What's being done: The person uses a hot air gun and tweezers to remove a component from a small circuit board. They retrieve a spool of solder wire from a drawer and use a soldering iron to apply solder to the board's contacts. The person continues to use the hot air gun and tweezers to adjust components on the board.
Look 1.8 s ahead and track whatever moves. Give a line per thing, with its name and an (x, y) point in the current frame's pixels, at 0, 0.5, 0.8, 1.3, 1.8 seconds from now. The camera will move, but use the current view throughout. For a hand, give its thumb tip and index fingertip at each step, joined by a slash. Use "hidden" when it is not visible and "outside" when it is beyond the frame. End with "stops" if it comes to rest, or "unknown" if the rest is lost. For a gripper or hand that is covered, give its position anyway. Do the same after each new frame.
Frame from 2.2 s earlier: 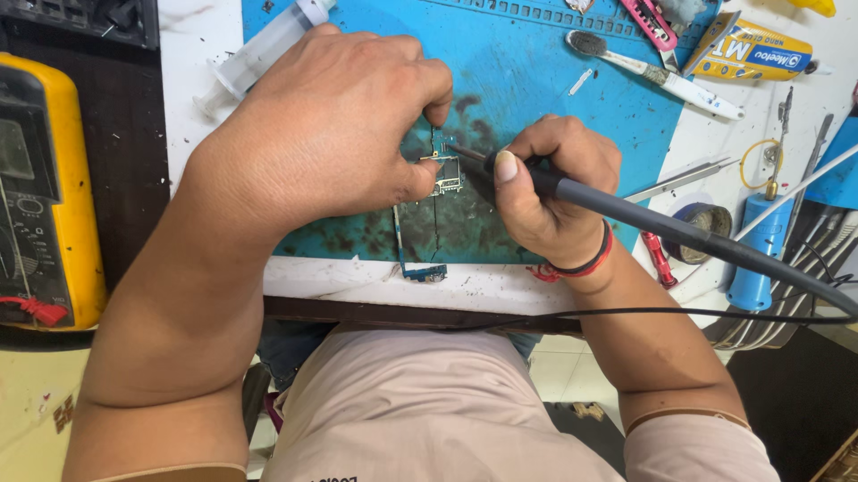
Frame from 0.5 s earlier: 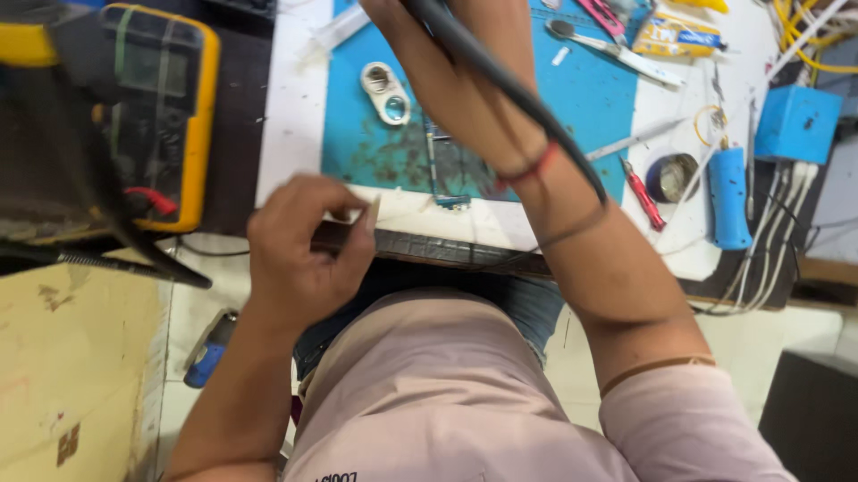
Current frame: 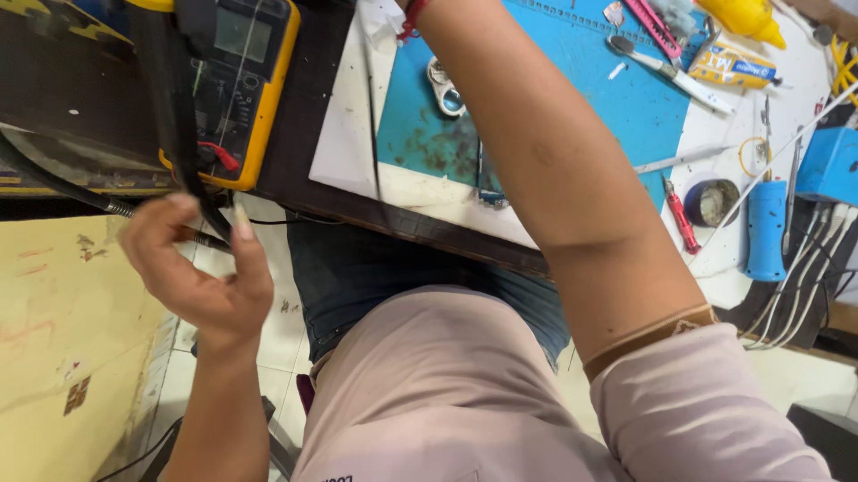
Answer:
small blue circuit board: (488, 187) (488, 187) (520, 121) (570, 94) (605, 85)
black and yellow hot air gun: (168, 67) (164, 58) (138, 62) (369, 113) (596, 164)
left hand: (235, 223)/(189, 207) (206, 146)/(152, 123) (160, 140)/(137, 131) (82, 199)/(116, 217) (480, 279)/(472, 241)

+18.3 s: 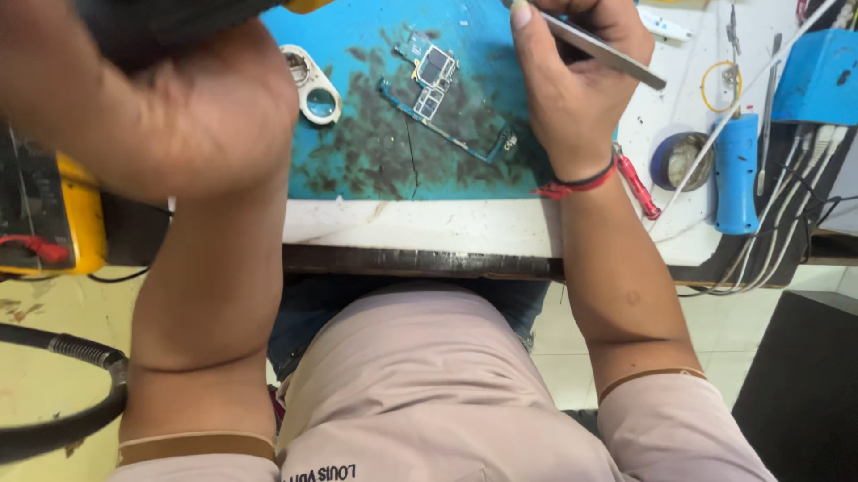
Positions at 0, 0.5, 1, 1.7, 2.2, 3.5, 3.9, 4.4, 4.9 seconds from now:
small blue circuit board: (432, 86) (432, 86) (432, 86) (432, 86) (432, 86) (432, 86) (480, 111) (459, 122) (459, 122)
metal tweezers: (590, 44) (597, 67) (596, 72) (595, 83) (541, 118) (605, 238) (747, 245) (753, 235) (736, 231)
left hand: outside outside outside outside/(16, 206) (44, 229)/(23, 209) (474, 180)/(416, 94) (479, 151)/(478, 59) (455, 177)/(443, 131) (447, 177)/(442, 163)
right hand: (526, 3)/(544, 11) (536, 29)/(551, 36) (528, 34)/(536, 39) (523, 39)/(535, 44) (487, 76)/(493, 56) (594, 236)/(624, 198) (742, 232)/(749, 212) (746, 215)/(750, 210) (724, 210)/(731, 209)

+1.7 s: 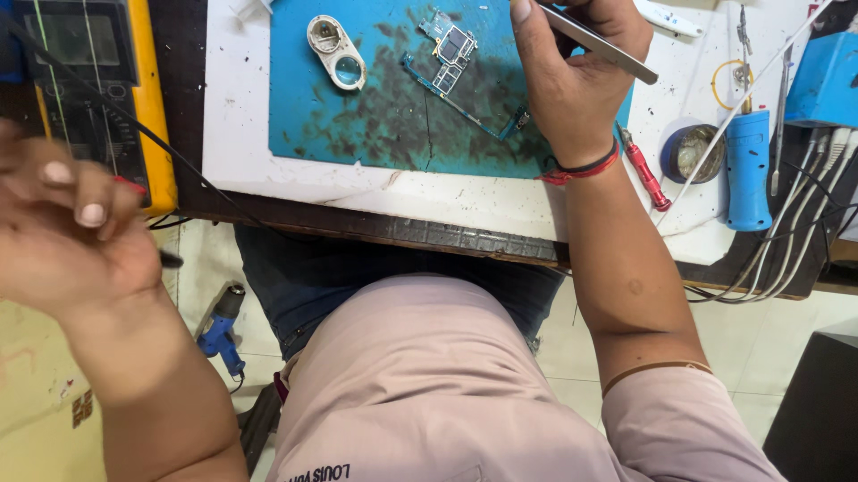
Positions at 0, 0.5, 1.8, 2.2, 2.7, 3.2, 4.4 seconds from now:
small blue circuit board: (450, 62) (450, 62) (450, 62) (483, 83) (462, 99) stops
metal tweezers: (590, 40) (536, 69) (605, 201) (754, 221) (763, 219) (745, 217) (737, 215)
left hand: outside/(43, 146) (65, 165)/(49, 147) (475, 143)/(419, 53) (481, 121)/(479, 24) (456, 144)/(445, 93) (449, 143)/(443, 128) (448, 145)/(439, 139)
right hand: outside/(532, 4) (484, 28)/(489, 5) (593, 197)/(623, 161) (749, 205)/(756, 189) (754, 198)/(759, 195) (732, 195)/(739, 195) (723, 192)/(731, 192)

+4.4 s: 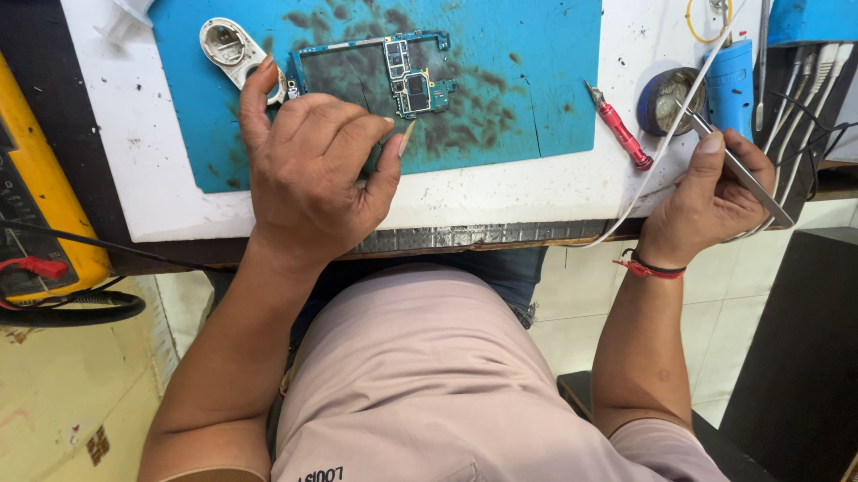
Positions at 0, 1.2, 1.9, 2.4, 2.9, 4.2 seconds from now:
small blue circuit board: (406, 76) (406, 76) (406, 76) (406, 76) (406, 76) (383, 78)
metal tweezers: (735, 166) (760, 175) (529, 135) (513, 143) (515, 144) (457, 155)
left hand: (393, 141)/(381, 135) (391, 140)/(379, 137) (394, 144)/(379, 125) (394, 144)/(387, 126) (419, 144)/(354, 80) (359, 143)/(343, 115)
right hand: (719, 142)/(727, 140) (752, 164)/(749, 156) (497, 125)/(511, 114) (481, 134)/(490, 120) (485, 136)/(492, 122) (436, 152)/(440, 136)

